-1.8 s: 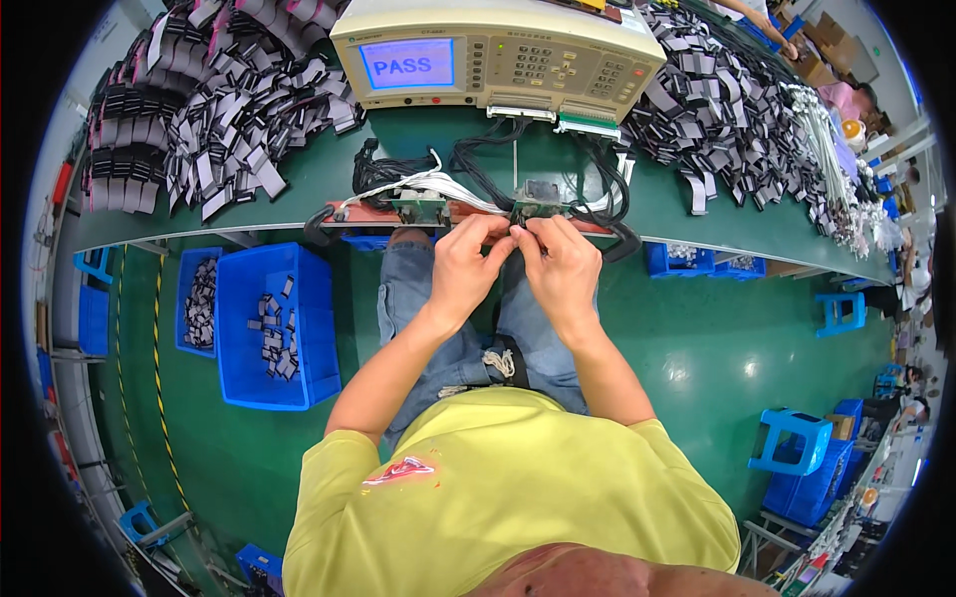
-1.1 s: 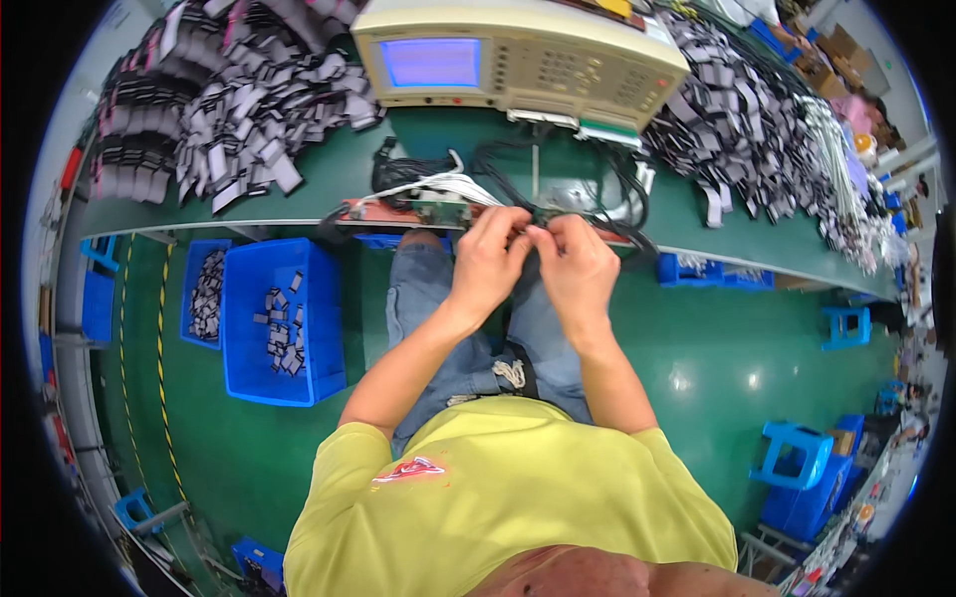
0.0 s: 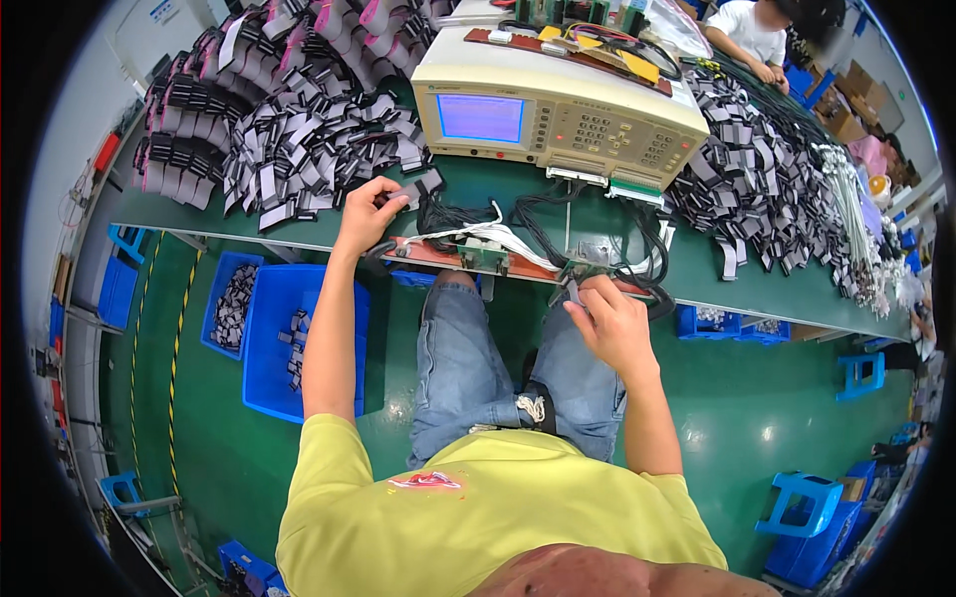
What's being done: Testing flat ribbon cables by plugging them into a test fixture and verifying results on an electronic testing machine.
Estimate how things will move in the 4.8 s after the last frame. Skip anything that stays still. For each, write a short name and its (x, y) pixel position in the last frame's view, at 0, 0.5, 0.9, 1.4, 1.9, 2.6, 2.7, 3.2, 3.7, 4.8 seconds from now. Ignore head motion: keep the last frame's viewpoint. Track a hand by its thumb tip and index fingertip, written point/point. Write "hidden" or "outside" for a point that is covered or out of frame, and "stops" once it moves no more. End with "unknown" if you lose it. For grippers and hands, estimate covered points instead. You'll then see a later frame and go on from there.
grey ribbon cable with black connectors: (572, 290) (569, 287) (570, 286) (538, 408) (820, 180) hidden hidden hidden hidden hidden
grey ribbon cable with black connectors: (414, 191) (414, 188) (412, 188) (407, 190) (397, 188) (377, 205) (474, 272) (566, 343) (571, 301) (567, 281)
left hand: (405, 199)/(398, 193) (403, 199)/(397, 193) (402, 197)/(397, 192) (395, 199)/(390, 195) (385, 197)/(379, 195) (373, 229)/(368, 225) (446, 286)/(440, 279) (560, 348)/(562, 338) (549, 306)/(544, 285) (542, 286)/(540, 269)
right hand: (571, 304)/(585, 301) (563, 304)/(583, 310) (565, 303)/(584, 310) (538, 413)/(567, 413) (811, 185)/(825, 177) (638, 340)/(648, 326) (607, 354)/(617, 328) (585, 354)/(586, 334) (593, 314)/(607, 294) (595, 284)/(611, 282)

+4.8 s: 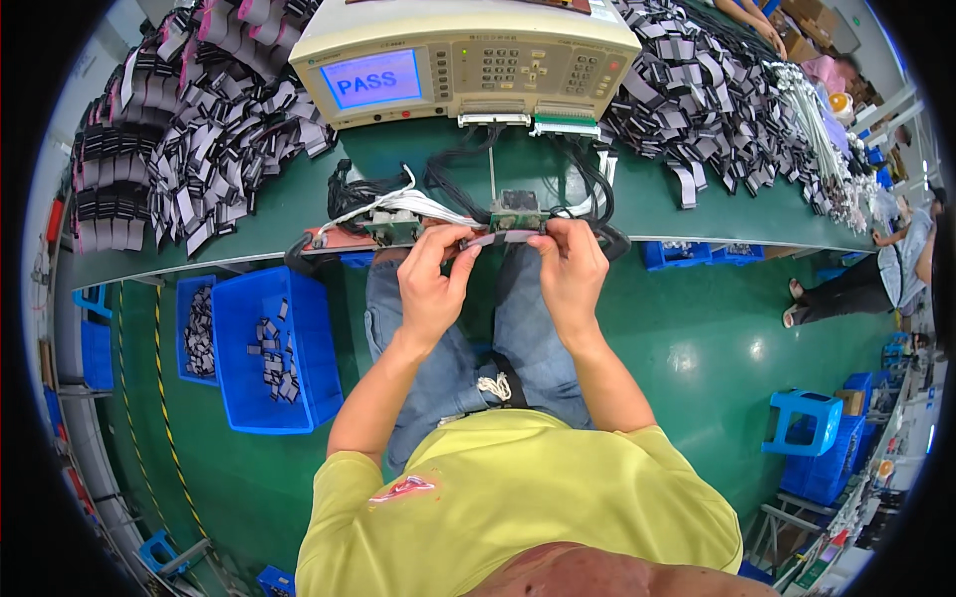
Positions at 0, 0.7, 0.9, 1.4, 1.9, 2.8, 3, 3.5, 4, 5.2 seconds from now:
grey ribbon cable with black connectors: (500, 237) (493, 253) (495, 244) (494, 234) (499, 231) (502, 244) (507, 243) (509, 245) (507, 247) (726, 118)
grey ribbon cable with black connectors: hidden hidden hidden hidden hidden (309, 140) (304, 148) (280, 162) (319, 184) (301, 193)
left hand: (473, 248)/(466, 230) (489, 263)/(486, 241) (491, 255)/(487, 238) (491, 243)/(482, 230) (492, 239)/(485, 231) (323, 146)/(306, 152) (313, 160)/(297, 162) (294, 173)/(276, 145) (325, 203)/(310, 170) (301, 207)/(295, 188)
right hand: (535, 235)/(552, 229) (495, 265)/(505, 259) (496, 254)/(505, 249) (499, 241)/(510, 241) (501, 233)/(520, 239) (500, 242)/(517, 242) (499, 245)/(517, 242) (498, 246)/(516, 246) (499, 249)/(518, 247) (730, 117)/(748, 97)

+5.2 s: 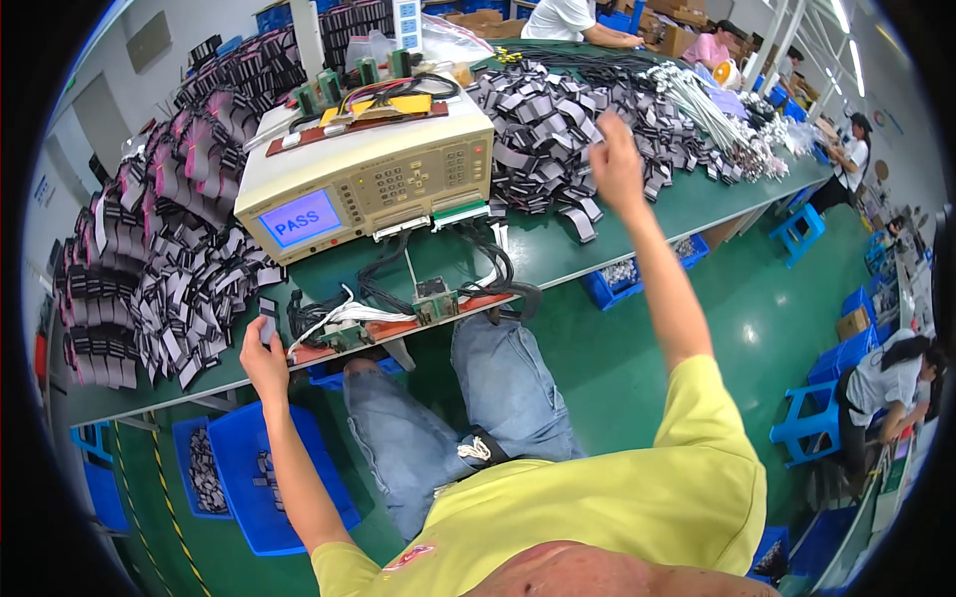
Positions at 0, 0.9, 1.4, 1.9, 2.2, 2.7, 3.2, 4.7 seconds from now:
grey ribbon cable with black connectors: (267, 324) (468, 385) (467, 399) (459, 384) (452, 348) (436, 328) (427, 327) (429, 336)
left hand: (271, 336)/(262, 321) (459, 402)/(454, 380) (456, 413)/(453, 390) (448, 393)/(436, 378) (440, 361)/(426, 349) (417, 343)/(407, 330) (409, 341)/(399, 326) (432, 344)/(422, 327)
right hand: (595, 146)/(603, 121) (477, 386)/(476, 368) (485, 391)/(487, 370) (483, 382)/(482, 366) (476, 345)/(476, 326) (463, 327)/(471, 312) (457, 317)/(466, 305) (427, 346)/(436, 339)

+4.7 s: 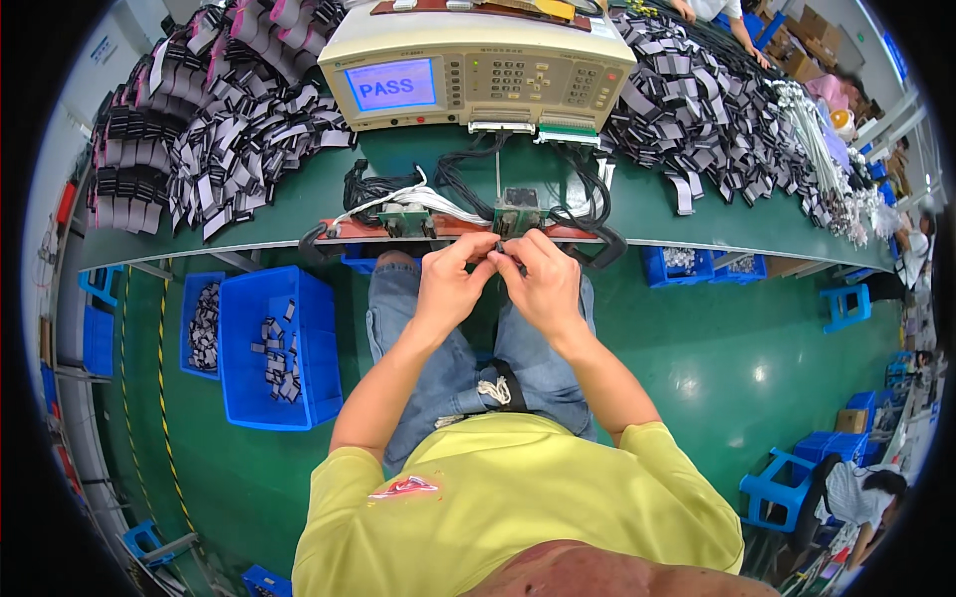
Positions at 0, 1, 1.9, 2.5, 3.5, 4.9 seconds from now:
grey ribbon cable with black connectors: (497, 249) (494, 230) (513, 242) (512, 243) (597, 263) hidden
grey ribbon cable with black connectors: hidden hidden (337, 138) (343, 162) (340, 160) (489, 323)
left hand: (495, 259)/(492, 237) (492, 237)/(486, 226) (328, 148)/(333, 137) (330, 161)/(333, 155) (325, 162)/(325, 158) (464, 333)/(464, 301)
right hand: (492, 259)/(504, 255) (498, 228)/(520, 235) (507, 253)/(526, 238) (506, 256)/(526, 246) (589, 277)/(610, 295) (515, 324)/(508, 310)

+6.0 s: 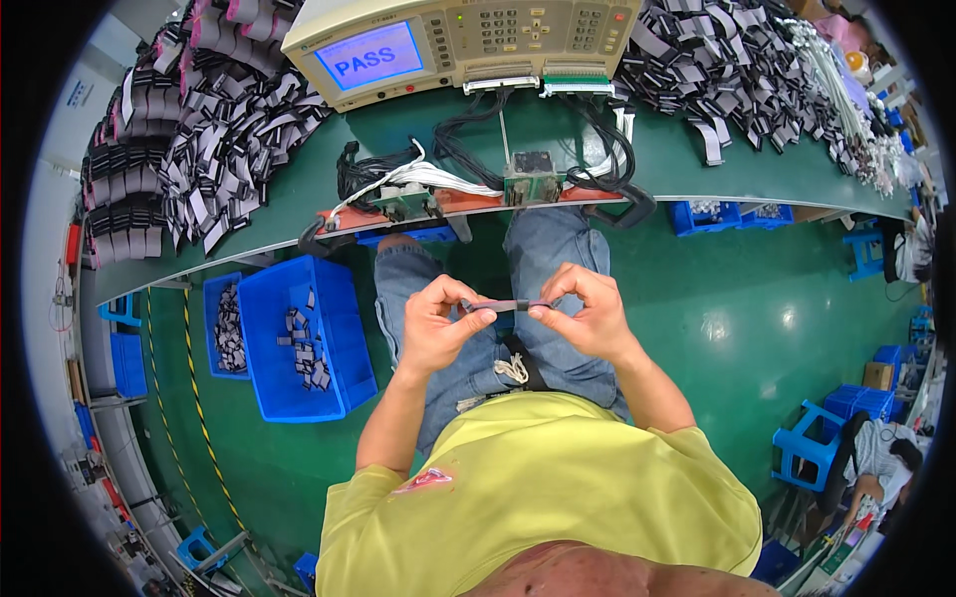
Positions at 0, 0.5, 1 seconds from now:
grey ribbon cable with black connectors: (508, 306) (517, 210) (514, 204)
left hand: (492, 314)/(475, 304) (489, 223)/(476, 200) (487, 224)/(474, 203)
right hand: (531, 311)/(550, 300) (553, 210)/(570, 198) (549, 202)/(567, 195)

